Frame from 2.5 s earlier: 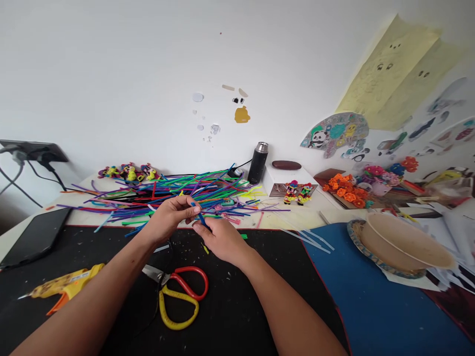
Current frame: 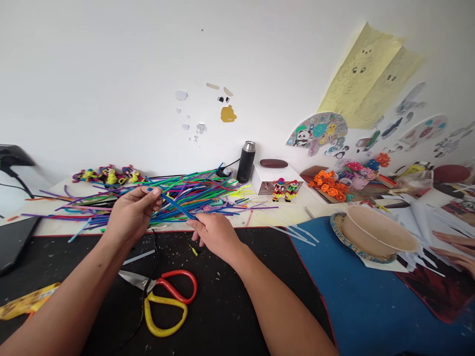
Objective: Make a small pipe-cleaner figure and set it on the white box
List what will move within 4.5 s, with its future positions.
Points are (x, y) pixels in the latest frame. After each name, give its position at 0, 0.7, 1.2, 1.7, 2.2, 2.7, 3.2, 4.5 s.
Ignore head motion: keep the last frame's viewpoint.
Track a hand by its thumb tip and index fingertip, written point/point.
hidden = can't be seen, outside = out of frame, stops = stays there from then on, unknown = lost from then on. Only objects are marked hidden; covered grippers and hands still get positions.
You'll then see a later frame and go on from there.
left hand: (163, 192)/(156, 194) (163, 191)/(155, 194) (161, 191)/(155, 194) (163, 192)/(157, 194) (162, 192)/(151, 194) (165, 192)/(156, 195) (171, 195)/(166, 198) (175, 202)/(175, 202)
right hand: (189, 222)/(195, 235) (188, 222)/(194, 236) (187, 224)/(193, 238) (188, 225)/(193, 239) (186, 224)/(185, 239) (186, 222)/(189, 235) (190, 217)/(189, 231) (192, 212)/(186, 225)

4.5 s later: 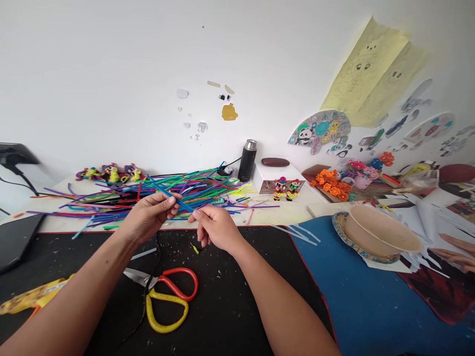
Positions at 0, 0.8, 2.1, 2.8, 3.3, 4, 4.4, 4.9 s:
blue pipe cleaner: (177, 201) (176, 201) (192, 204) (191, 209) (188, 211) (187, 214) (186, 216) (189, 211)
left hand: (176, 200)/(176, 200) (173, 198)/(169, 199) (187, 203)/(187, 203) (194, 212)/(194, 216) (188, 206)/(187, 212) (189, 212)/(196, 209) (189, 212)/(188, 215) (189, 202)/(183, 207)
right hand: (193, 211)/(187, 223) (193, 210)/(192, 225) (197, 201)/(200, 218) (200, 201)/(197, 211) (190, 211)/(193, 222) (186, 215)/(192, 229) (186, 214)/(192, 228) (186, 218)/(190, 213)

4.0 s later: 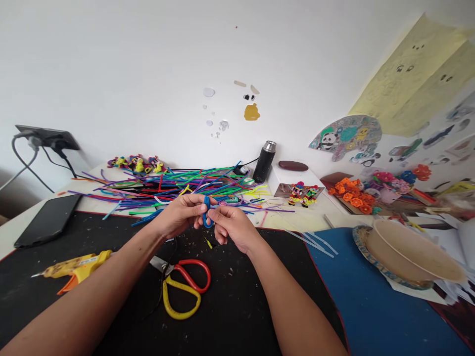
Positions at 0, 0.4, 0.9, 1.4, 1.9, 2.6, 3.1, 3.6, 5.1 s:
blue pipe cleaner: (207, 209) (206, 211) (208, 206) (211, 206) (211, 207) (209, 206) (207, 207) (204, 208) (248, 181)
left hand: (210, 207)/(215, 205) (210, 207)/(208, 210) (209, 197)/(202, 201) (215, 202)/(205, 207) (215, 202)/(206, 205) (215, 202)/(206, 205) (211, 200)/(203, 205) (206, 200)/(198, 204) (199, 179)/(203, 174)
right hand: (207, 210)/(210, 223) (207, 209)/(210, 223) (204, 213)/(208, 208) (206, 213)/(213, 215) (208, 213)/(214, 222) (208, 213)/(213, 227) (206, 212)/(205, 228) (203, 214)/(200, 228) (246, 183)/(237, 197)

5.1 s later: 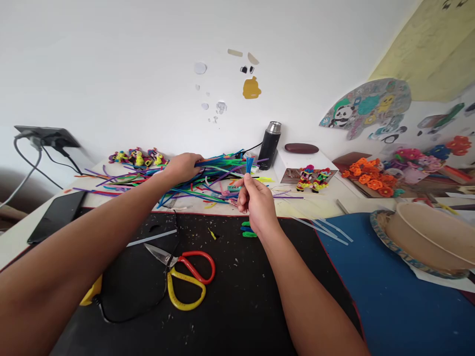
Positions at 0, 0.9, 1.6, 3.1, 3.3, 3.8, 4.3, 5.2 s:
blue pipe cleaner: (249, 167) (239, 170) (234, 172) (217, 185) (219, 184) (215, 194) (207, 207) (191, 212)
right hand: (246, 170)/(237, 186) (235, 174)/(230, 190) (230, 178)/(224, 194) (213, 191)/(213, 206) (215, 190)/(215, 206) (211, 200)/(214, 215) (204, 211)/(209, 224) (194, 220)/(202, 226)

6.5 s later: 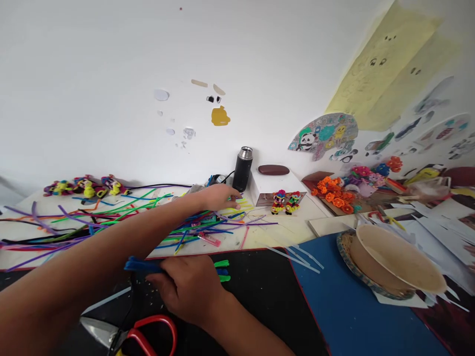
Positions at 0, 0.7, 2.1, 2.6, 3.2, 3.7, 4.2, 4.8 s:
blue pipe cleaner: (143, 266) (153, 275) (135, 287) (129, 295) (131, 296) (134, 292) (182, 232) (178, 241)
pile of multicolored pipe cleaners: (130, 224) (138, 228) hidden (147, 214) (144, 203) (145, 203) (131, 222) (131, 222)
left hand: (237, 204)/(239, 198) (150, 244)/(158, 218) unknown
right hand: (144, 278)/(157, 276) (152, 281)/(160, 289) (139, 298)/(156, 296) (135, 305)/(153, 300) (139, 306)/(155, 300) (141, 303)/(156, 298) (176, 243)/(174, 257) (175, 247)/(176, 262)

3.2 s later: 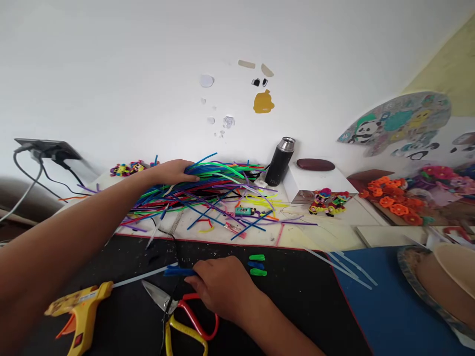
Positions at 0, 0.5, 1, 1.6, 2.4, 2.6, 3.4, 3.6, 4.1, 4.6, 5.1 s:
blue pipe cleaner: (180, 271) (182, 268) (224, 222) (222, 231) (218, 230) (217, 230) (213, 235) stops
pile of multicolored pipe cleaners: (186, 189) (186, 189) (179, 207) stops
left hand: (200, 179)/(196, 175) (198, 174)/(192, 174) (204, 192)/(210, 196) (225, 229)/(220, 224) (217, 226)/(214, 224) (214, 228)/(214, 220) (210, 229)/(206, 228) (210, 229)/(204, 230) (212, 229)/(204, 230) (214, 224)/(204, 229) (208, 225)/(203, 227)
right hand: (186, 282)/(198, 279) (188, 279)/(199, 277) (220, 233)/(216, 245) (218, 235)/(218, 249) (222, 231)/(217, 244) (223, 229)/(220, 247) (219, 233)/(221, 255) (217, 236)/(220, 257) (222, 233)/(220, 254) (214, 239)/(213, 246) (216, 235)/(216, 254)

